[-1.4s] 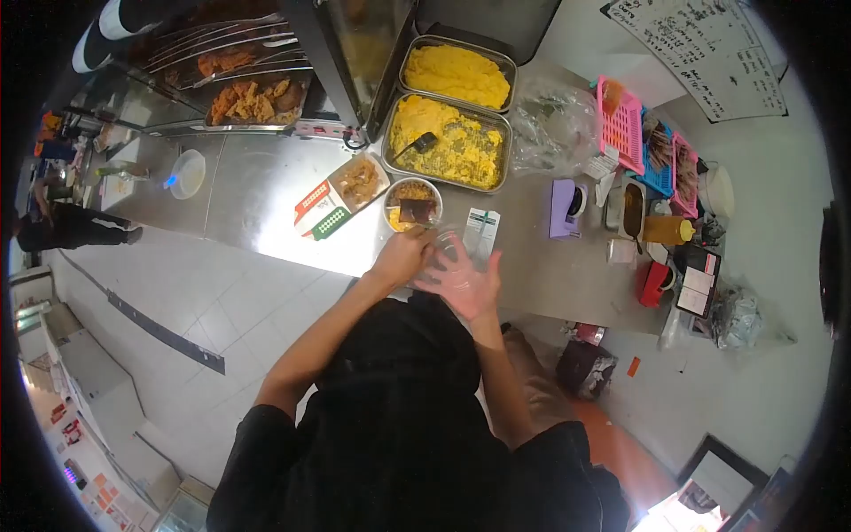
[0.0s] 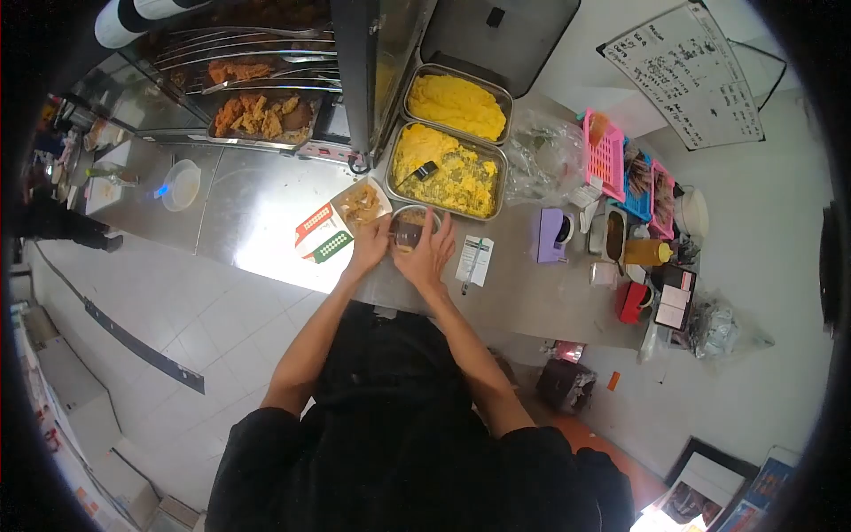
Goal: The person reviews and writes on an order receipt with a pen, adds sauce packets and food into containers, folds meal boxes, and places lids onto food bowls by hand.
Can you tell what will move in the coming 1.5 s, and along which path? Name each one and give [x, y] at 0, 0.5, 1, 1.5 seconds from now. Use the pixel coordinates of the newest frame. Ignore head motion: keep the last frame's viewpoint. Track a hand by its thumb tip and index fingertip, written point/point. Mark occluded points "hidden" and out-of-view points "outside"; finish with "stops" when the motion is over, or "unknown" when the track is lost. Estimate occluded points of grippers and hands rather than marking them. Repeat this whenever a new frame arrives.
left hand: [387, 218]/[390, 223] [390, 222]/[390, 222] [398, 216]/[398, 220] [409, 211]/[401, 222]
right hand: [393, 242]/[433, 209] [391, 245]/[415, 206] [394, 244]/[415, 204] [423, 240]/[451, 224]

